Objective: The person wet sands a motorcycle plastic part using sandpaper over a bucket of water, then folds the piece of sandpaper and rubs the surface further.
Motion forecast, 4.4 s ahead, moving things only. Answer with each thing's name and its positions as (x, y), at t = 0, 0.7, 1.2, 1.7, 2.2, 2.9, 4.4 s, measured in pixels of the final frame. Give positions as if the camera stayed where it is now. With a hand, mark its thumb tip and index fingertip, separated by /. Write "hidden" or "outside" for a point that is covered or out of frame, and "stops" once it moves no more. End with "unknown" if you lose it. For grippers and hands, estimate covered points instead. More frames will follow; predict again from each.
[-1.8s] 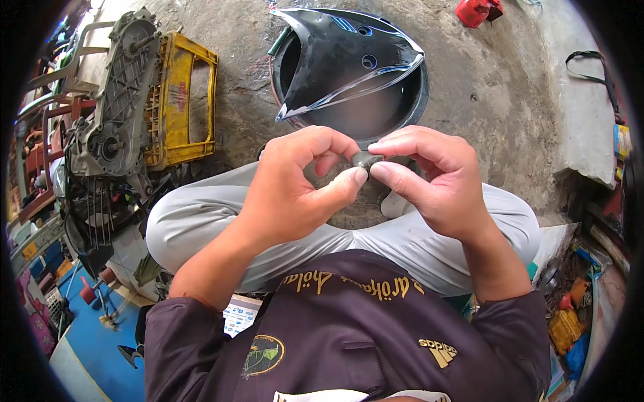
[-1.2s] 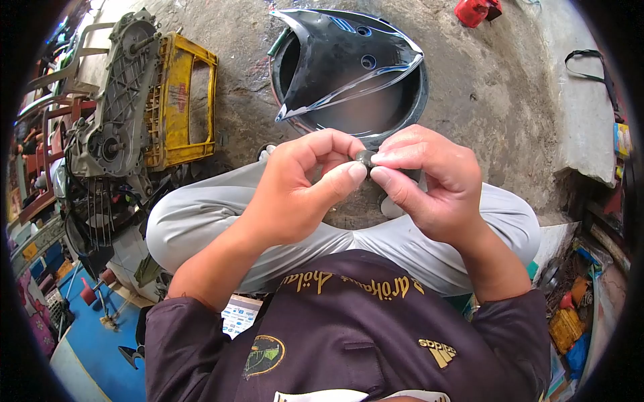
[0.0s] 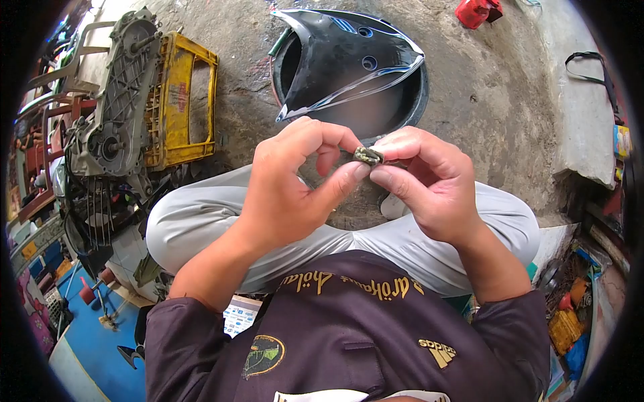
small folded piece of dark sandpaper: (368, 156) (372, 170) (381, 163) (369, 168) (378, 160) (371, 164) (369, 171)
left hand: (353, 168)/(348, 149) (363, 185)/(360, 168) (365, 185)/(370, 151) (361, 190)/(365, 158) (363, 189)/(369, 156) (359, 180)/(365, 158) (355, 186)/(363, 159)
right hand: (376, 173)/(376, 163) (384, 184)/(386, 172) (389, 174)/(392, 178) (375, 175)/(375, 185) (381, 172)/(381, 178) (375, 171)/(378, 178) (372, 171)/(372, 186)

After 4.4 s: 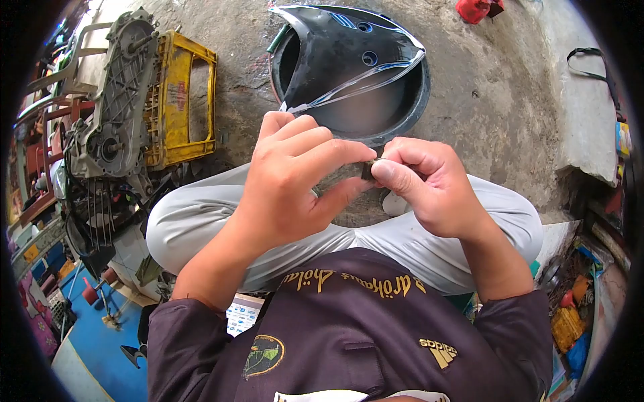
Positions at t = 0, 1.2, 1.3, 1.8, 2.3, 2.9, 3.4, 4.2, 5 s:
small folded piece of dark sandpaper: (369, 170) (372, 197) (370, 197) (376, 189) (378, 192) (405, 118) (398, 90) hidden hidden
left hand: (356, 185)/(363, 157) (350, 202)/(366, 184) (350, 202)/(367, 184) (353, 199)/(371, 177) (356, 202)/(373, 178) (293, 130)/(305, 71) (346, 78)/(392, 31) unknown
right hand: (372, 170)/(372, 185) (372, 200)/(385, 211) (372, 200)/(384, 211) (379, 197)/(388, 206) (382, 200)/(395, 205) (409, 129)/(412, 130) (397, 96)/(407, 102) (387, 88)/(392, 91) (391, 87)/(397, 88)

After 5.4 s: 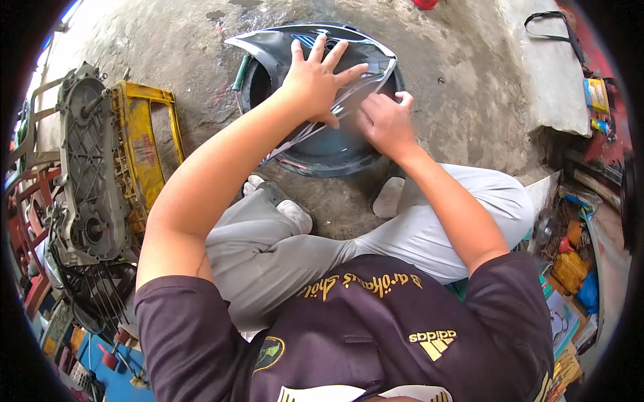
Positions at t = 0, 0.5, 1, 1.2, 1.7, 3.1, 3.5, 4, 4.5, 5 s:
right hand: (363, 111)/(369, 110) (369, 109)/(375, 106) (376, 103)/(382, 100) (379, 100)/(385, 98) (370, 107)/(377, 103) (373, 108)/(380, 105) (380, 98)/(387, 96) (372, 104)/(379, 101) stops

